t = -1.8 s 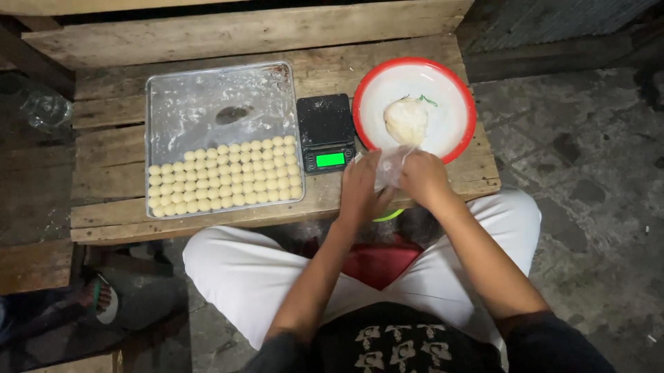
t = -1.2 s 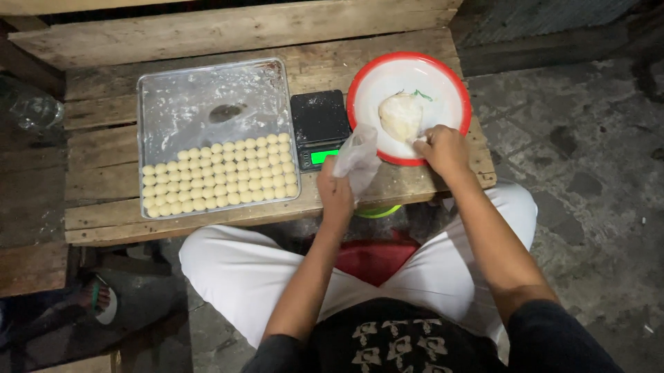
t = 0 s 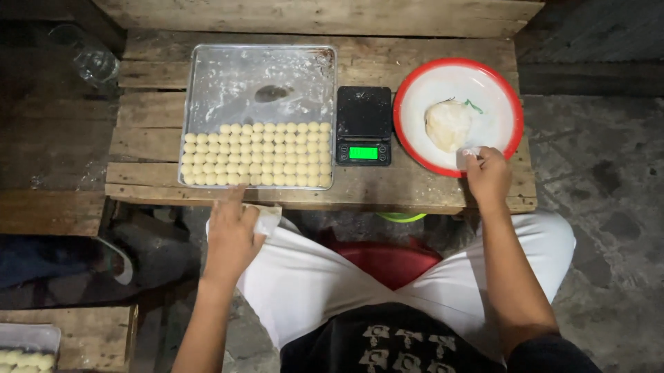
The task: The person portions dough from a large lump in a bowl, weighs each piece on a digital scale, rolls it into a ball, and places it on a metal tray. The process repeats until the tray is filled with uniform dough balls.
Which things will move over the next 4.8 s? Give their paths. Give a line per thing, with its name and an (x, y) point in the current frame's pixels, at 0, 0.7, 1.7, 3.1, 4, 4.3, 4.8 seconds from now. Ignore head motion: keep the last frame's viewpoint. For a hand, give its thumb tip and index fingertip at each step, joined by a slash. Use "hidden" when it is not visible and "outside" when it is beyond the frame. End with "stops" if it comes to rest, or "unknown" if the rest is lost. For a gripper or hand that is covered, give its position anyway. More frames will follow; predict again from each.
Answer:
clear plastic bag of flour: (261, 219) (127, 190) (99, 111) (102, 88) (94, 96) stops
left hand: (268, 234)/(257, 212) (74, 200)/(70, 199) (92, 115)/(70, 104) (104, 108)/(81, 89) (101, 109)/(67, 96) (106, 114)/(61, 111) (171, 123)/(146, 118)

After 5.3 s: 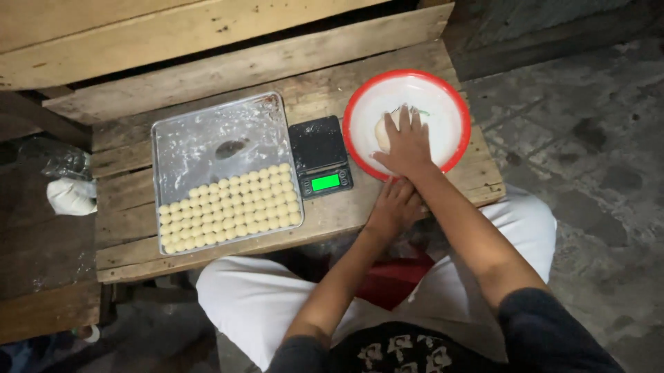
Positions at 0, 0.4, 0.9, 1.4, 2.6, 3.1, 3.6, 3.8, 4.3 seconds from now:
large lump of pale dough: (395, 133) (400, 127) (387, 129) (387, 130) (431, 87) (404, 145) (400, 128) (404, 102) (402, 139)
left hand: (423, 212)/(421, 187) (416, 190)/(417, 175) (413, 186)/(415, 176) (409, 187)/(413, 174) (411, 188)/(416, 176) (413, 183)/(414, 178) (414, 184)/(414, 177) (409, 189)/(416, 175) (414, 188)/(415, 181)
right hand: (375, 153)/(386, 115) (392, 116)/(398, 102) (385, 149)/(380, 134) (379, 131)/(387, 119) (433, 97)/(438, 80) (377, 134)/(404, 101) (382, 110)/(392, 109) (389, 80)/(403, 83) (406, 132)/(404, 118)

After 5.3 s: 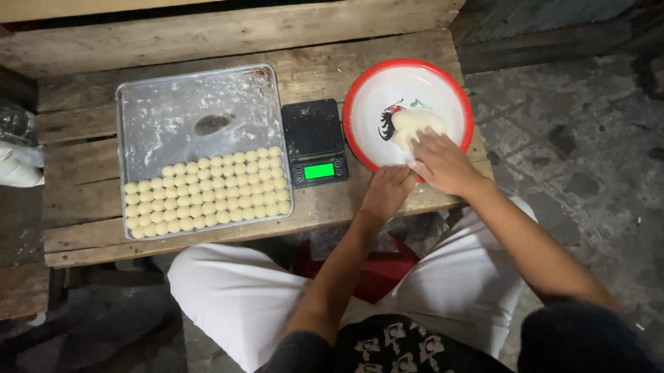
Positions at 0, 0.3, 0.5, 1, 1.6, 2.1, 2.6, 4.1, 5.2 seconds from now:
large lump of pale dough: (416, 127) (413, 129) (404, 121) (417, 114) (402, 135) (427, 94) (407, 123) (405, 121) (414, 128)
right hand: (413, 161)/(411, 140) (414, 131)/(429, 108) (396, 132)/(406, 112) (415, 123)/(432, 97) (400, 147)/(410, 117) (420, 115)/(424, 90) (408, 139)/(415, 119) (399, 113)/(394, 107) (418, 142)/(419, 129)

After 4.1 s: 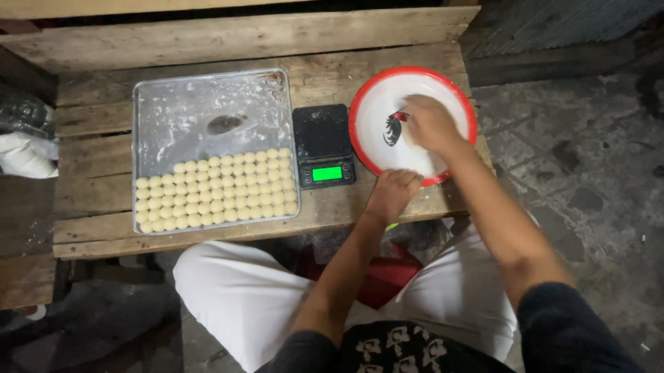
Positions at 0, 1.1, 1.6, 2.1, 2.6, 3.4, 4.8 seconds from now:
large lump of pale dough: (413, 131) (422, 137) (411, 142) (433, 132) (420, 129) (402, 134) (413, 133)
right hand: (407, 123)/(403, 117) (425, 151)/(426, 138) (399, 107)/(407, 92) (400, 158)/(394, 148) (421, 130)/(429, 107) (404, 139)/(402, 119) (425, 160)/(420, 143)

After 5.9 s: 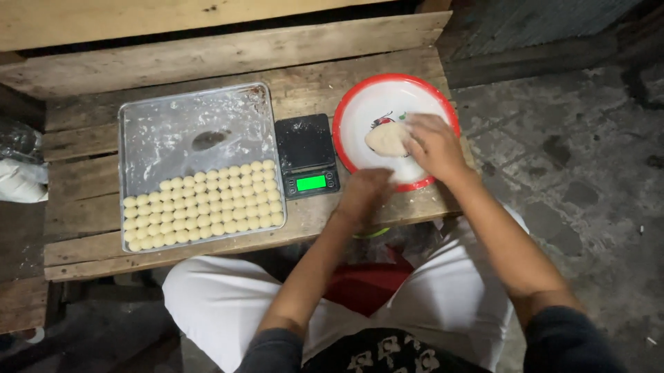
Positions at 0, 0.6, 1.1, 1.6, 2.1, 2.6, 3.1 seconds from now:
large lump of pale dough: (390, 139) (396, 145) (394, 141) (393, 143) (398, 146) (407, 139) (404, 146)
left hand: (398, 181)/(394, 170) (401, 159)/(392, 122) (396, 158)/(385, 121) (382, 129)/(381, 109) (389, 145)/(387, 128) (392, 131)/(389, 118) (393, 140)/(389, 131)
right hand: (404, 144)/(401, 132) (410, 158)/(404, 148) (403, 151)/(403, 135) (404, 153)/(410, 136) (400, 158)/(408, 142) (412, 146)/(416, 136) (415, 151)/(413, 136)

